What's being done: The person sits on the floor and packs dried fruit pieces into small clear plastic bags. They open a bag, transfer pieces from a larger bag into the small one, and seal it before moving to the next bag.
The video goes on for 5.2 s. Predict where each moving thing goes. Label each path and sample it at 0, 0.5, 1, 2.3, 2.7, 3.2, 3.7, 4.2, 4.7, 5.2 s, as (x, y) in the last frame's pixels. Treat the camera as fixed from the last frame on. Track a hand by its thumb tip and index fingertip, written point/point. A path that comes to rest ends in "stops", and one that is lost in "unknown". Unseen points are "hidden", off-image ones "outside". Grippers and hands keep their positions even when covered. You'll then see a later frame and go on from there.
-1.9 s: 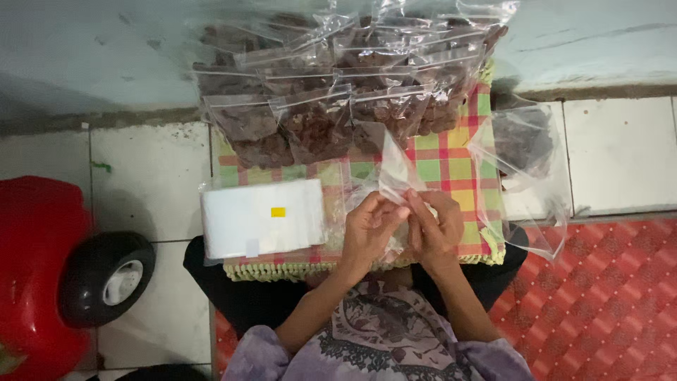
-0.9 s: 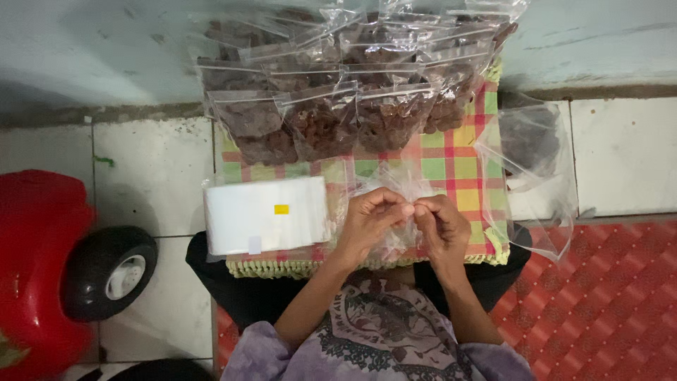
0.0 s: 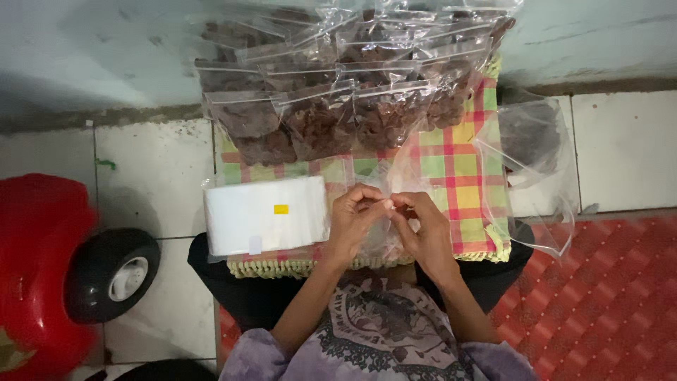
small clear zip bag: (400, 175) (403, 176) (408, 173) (409, 189) (416, 188) (415, 188) (411, 186) (417, 162) (416, 152) (402, 163)
left hand: (387, 201)/(381, 198) (390, 198)/(389, 198) (387, 193)/(390, 192) (394, 197)/(399, 196) (400, 196)/(408, 180) (398, 199)/(408, 184) (404, 191)/(402, 188) (382, 183)/(382, 184) (387, 191)/(386, 173) (373, 180)/(382, 158)
right hand: (386, 212)/(394, 198) (403, 202)/(400, 207) (387, 209)/(396, 194) (419, 196)/(418, 185) (428, 188)/(433, 186) (427, 185)/(433, 183) (420, 189)/(417, 187) (398, 193)/(401, 178) (400, 195)/(398, 185) (394, 206)/(391, 197)

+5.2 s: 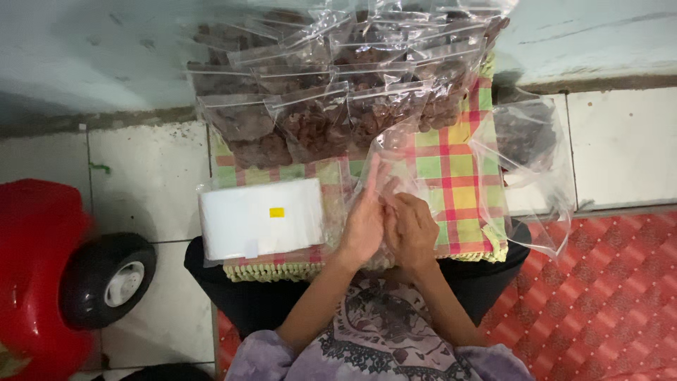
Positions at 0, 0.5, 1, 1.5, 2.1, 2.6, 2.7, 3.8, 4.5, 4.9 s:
small clear zip bag: (398, 164) (402, 169) (437, 164) (406, 187) (389, 195) (390, 197) (391, 197) (398, 204) (424, 184) (432, 185)
left hand: (369, 181)/(378, 159) (401, 204)/(400, 186) (391, 224)/(380, 182) (377, 220)/(377, 169) (361, 180)/(376, 168) (354, 181)/(392, 167) (356, 183)/(393, 168) (375, 181)/(384, 186) (379, 213)/(334, 170) (446, 218)/(450, 142)
right hand: (390, 208)/(387, 198) (409, 202)/(411, 194) (449, 178)/(463, 181) (409, 213)/(410, 203) (416, 221)/(423, 206) (373, 263)/(391, 247) (374, 261)/(387, 227) (363, 259)/(373, 206) (436, 200)/(427, 176) (427, 201)/(423, 189)

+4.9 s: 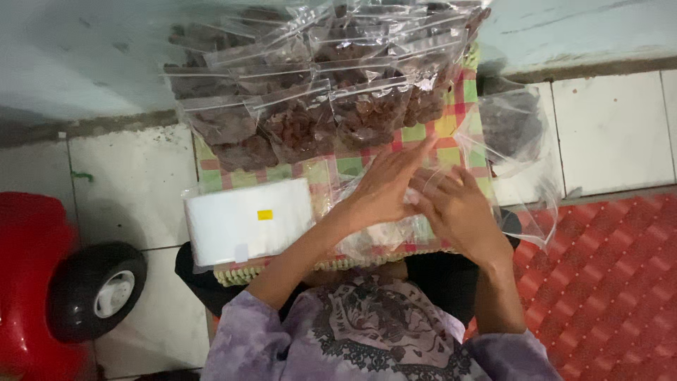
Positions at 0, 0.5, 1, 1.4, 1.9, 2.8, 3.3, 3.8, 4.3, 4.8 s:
small clear zip bag: (418, 182) (421, 150) (421, 151) (418, 155) (416, 157) (416, 155) (420, 162) (419, 161) (416, 163) (420, 173)
large clear bag of dried fruit: (509, 157) (509, 157) (528, 153) (522, 152) (519, 154) (516, 158) (506, 153) (494, 150) stops
left hand: (433, 214)/(433, 138) (428, 177)/(421, 118) (423, 172)/(418, 122) (421, 176)/(415, 123) (423, 176)/(424, 128) (419, 175)/(424, 126) (423, 186)/(429, 136) (422, 187)/(426, 136) (420, 185)/(422, 138) (421, 192)/(427, 151)
right hand: (414, 198)/(409, 186) (464, 198)/(481, 162) (489, 178)/(484, 163) (543, 185)/(517, 163) (474, 129)/(480, 139) (500, 126)/(504, 126) (471, 103)/(481, 97) (453, 132)/(461, 121) (474, 126)/(479, 124) (452, 139)/(462, 121)

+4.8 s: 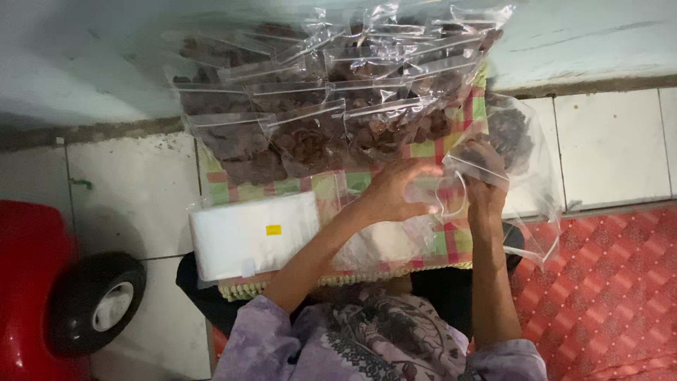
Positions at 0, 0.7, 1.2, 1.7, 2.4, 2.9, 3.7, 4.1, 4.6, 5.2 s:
small clear zip bag: (434, 193) (442, 179) (440, 180) stops
dried fruit piece: hidden hidden hidden hidden (474, 169) (421, 185) (418, 183) stops
pinch of dried fruit pieces: hidden hidden hidden hidden hidden hidden hidden (473, 191) (482, 207) (475, 180)
left hand: (434, 212)/(441, 171) (439, 199)/(432, 178) (443, 200)/(442, 166) (437, 199)/(438, 162) stops
right hand: (464, 158)/(475, 141) (452, 160)/(457, 143) (458, 182)/(468, 172) (488, 187)/(503, 171) (458, 173)/(471, 156) (466, 179)/(454, 170) (460, 198)/(475, 184) (468, 193)/(473, 190) (471, 214)/(482, 197) (473, 185)/(479, 166)

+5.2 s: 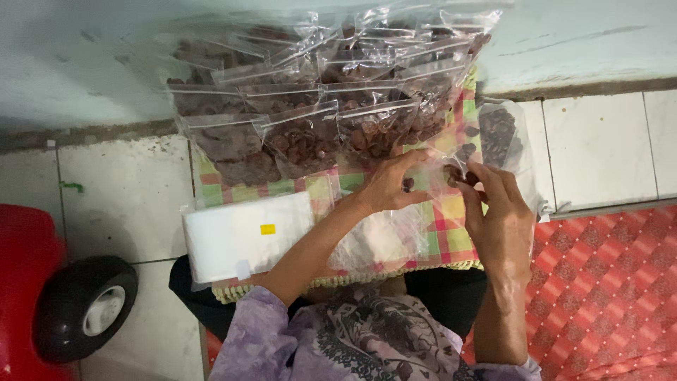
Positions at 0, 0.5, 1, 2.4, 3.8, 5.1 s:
pinch of dried fruit pieces: (465, 179) (460, 174) (413, 182) hidden hidden hidden
pinch of dried fruit pieces: hidden hidden hidden (461, 200) (476, 198) (424, 182)
right hand: (464, 184)/(469, 165) (455, 180)/(461, 160) (481, 193)/(474, 183) (465, 200)/(455, 172) (467, 204)/(477, 189) (462, 190)/(454, 169)

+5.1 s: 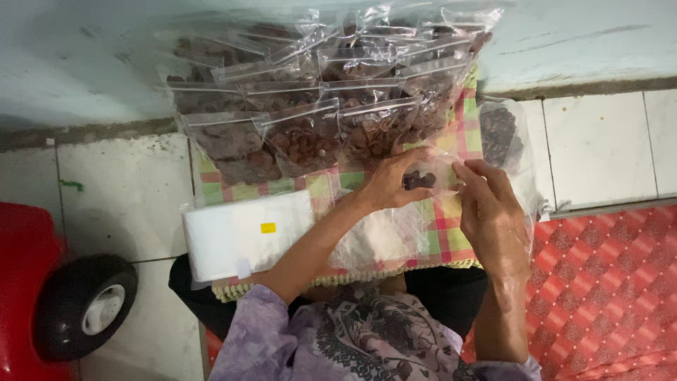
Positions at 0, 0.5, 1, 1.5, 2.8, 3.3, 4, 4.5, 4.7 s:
pinch of dried fruit pieces: hidden hidden hidden hidden hidden hidden (456, 180) (464, 188) (467, 197)
right hand: (463, 188)/(455, 168) (471, 190)/(458, 176) (469, 218)/(480, 186) (453, 192)/(460, 186) (459, 167)/(465, 152) (454, 194)/(456, 190) (444, 182)/(453, 175) (453, 193)/(458, 180) (456, 202)/(463, 186)

